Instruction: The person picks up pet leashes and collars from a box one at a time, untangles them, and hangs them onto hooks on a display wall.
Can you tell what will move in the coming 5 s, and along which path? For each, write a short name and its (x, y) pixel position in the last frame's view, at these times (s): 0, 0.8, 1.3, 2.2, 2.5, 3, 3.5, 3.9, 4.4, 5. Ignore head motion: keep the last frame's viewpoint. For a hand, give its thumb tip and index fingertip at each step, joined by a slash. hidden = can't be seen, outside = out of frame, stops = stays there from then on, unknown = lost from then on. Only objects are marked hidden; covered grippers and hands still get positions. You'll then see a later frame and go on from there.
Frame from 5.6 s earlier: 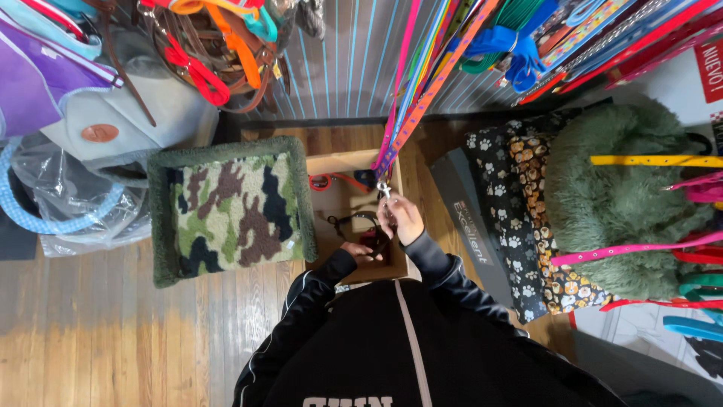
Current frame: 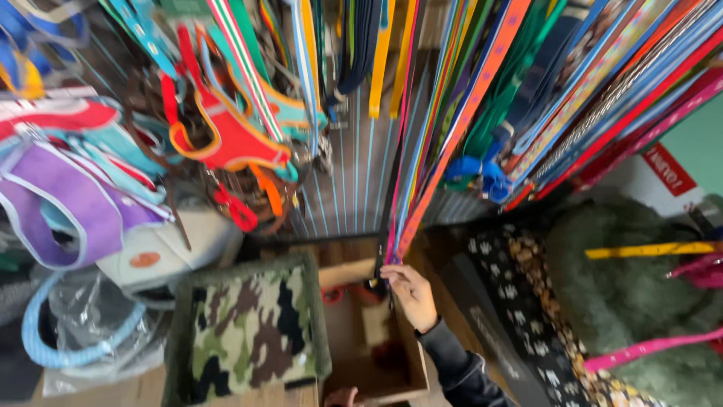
orange leash: (339, 295) (339, 295) (339, 295) (340, 303) (347, 297) (368, 351) (377, 336) (373, 341) (350, 334) (346, 318)
right hand: (392, 277)/(383, 270) (376, 362)/(376, 360) (347, 321)/(343, 318) (352, 320)/(347, 316) (349, 322)/(344, 314) (375, 356)/(379, 347) (383, 343)/(379, 319) (397, 343)/(393, 323) (351, 383)/(359, 359) (372, 363)/(363, 348)

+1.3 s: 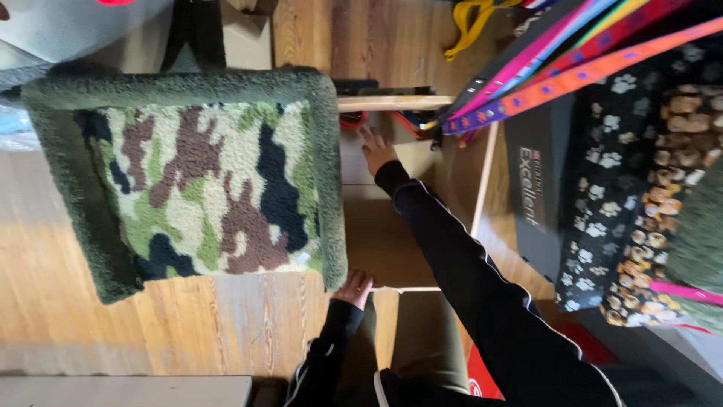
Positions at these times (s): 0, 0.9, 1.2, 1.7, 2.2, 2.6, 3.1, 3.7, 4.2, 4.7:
orange leash: (356, 119) (363, 126) (374, 119) (396, 227) (429, 260) (421, 264) (387, 249) (393, 257) (363, 262) (367, 261)
left hand: (368, 283)/(373, 277) (372, 290)/(376, 269) (377, 286)/(378, 264) (394, 261)/(370, 233) (418, 271)/(413, 250) (400, 273)/(397, 261) (384, 251)/(389, 242) (401, 299)/(399, 275) (423, 329)/(417, 329) (431, 300)/(440, 292)
right hand: (369, 155)/(364, 147) (375, 149)/(369, 140) (370, 150)/(365, 136) (403, 224)/(409, 212) (438, 283)/(440, 240) (451, 260)/(454, 232) (373, 298)/(389, 271) (425, 358)/(413, 321) (430, 344)/(427, 339) (457, 345)/(435, 355)

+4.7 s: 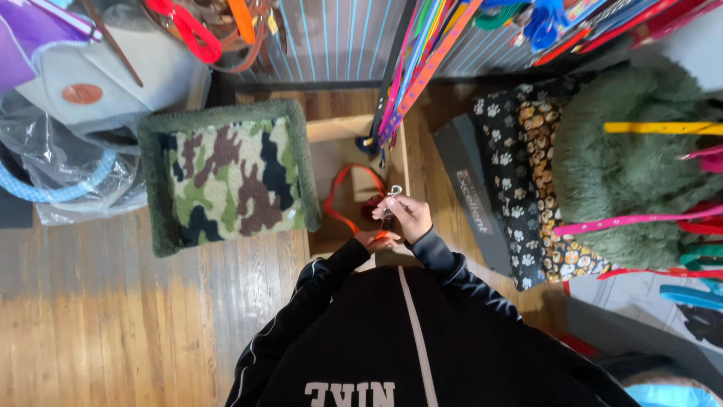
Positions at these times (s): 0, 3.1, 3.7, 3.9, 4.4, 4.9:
orange leash: (337, 198) outside (385, 103) stops

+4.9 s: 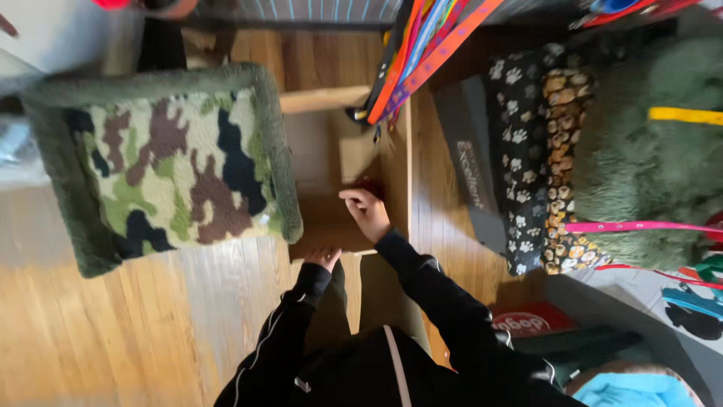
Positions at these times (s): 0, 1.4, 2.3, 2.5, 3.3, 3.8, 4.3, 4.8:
dark red leash: (367, 189) (353, 195) (351, 226) (349, 211) (373, 193) (370, 191) (354, 208) (367, 218)
left hand: (335, 255)/(341, 249) (343, 261)/(342, 244) (348, 216)/(342, 201) (350, 213)/(338, 187) (376, 209)/(359, 173) (336, 188)/(328, 177) (366, 211)/(369, 228) (386, 230)/(387, 229)
right hand: (348, 200)/(339, 195) (343, 205)/(344, 191) (373, 223)/(375, 214) (366, 227)/(373, 205) (381, 194)/(385, 186) (391, 176)/(388, 179) (381, 210)/(366, 186) (372, 215)/(363, 210)

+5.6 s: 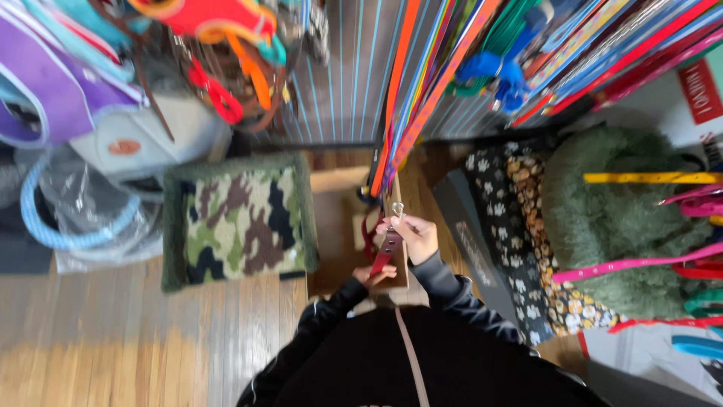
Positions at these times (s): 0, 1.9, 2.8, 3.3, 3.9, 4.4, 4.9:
dark red leash: (382, 249) outside outside (406, 129) stops
right hand: (380, 216)/(380, 229) outside outside outside (455, 113)/(461, 71) (359, 233)/(354, 229) (356, 249)/(358, 241)

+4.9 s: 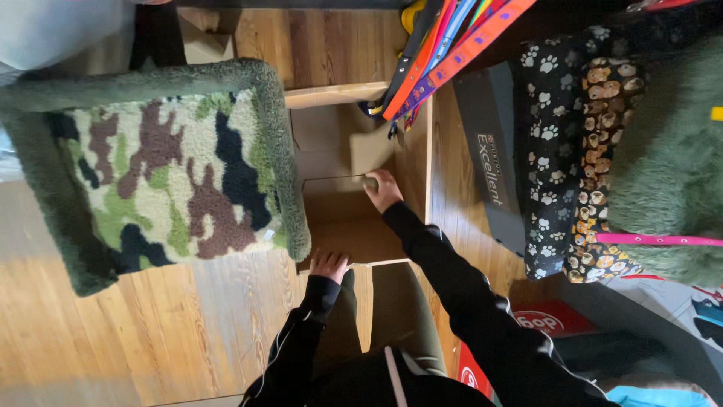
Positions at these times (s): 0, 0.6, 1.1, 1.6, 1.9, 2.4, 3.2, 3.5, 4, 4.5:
navy blue leash: (371, 109) (368, 113) (350, 163) (363, 235) (372, 237) (411, 201) (423, 241) (407, 246) (477, 312) (528, 331)
left hand: (349, 266)/(346, 256) (342, 267)/(341, 261) (348, 257)/(337, 239) (372, 220)/(367, 203) (367, 228)/(366, 197) (346, 198)/(342, 200) (395, 258)/(392, 254) (392, 290)/(396, 288) (509, 297)/(507, 290) (512, 327)/(505, 293)
right hand: (365, 185)/(367, 174) (373, 141)/(363, 125) (342, 192)/(349, 192) (366, 255)/(375, 233) (373, 249)/(385, 236) (447, 208)/(428, 199) (421, 218)/(400, 208) (405, 219)/(407, 205) (493, 330)/(473, 326) outside

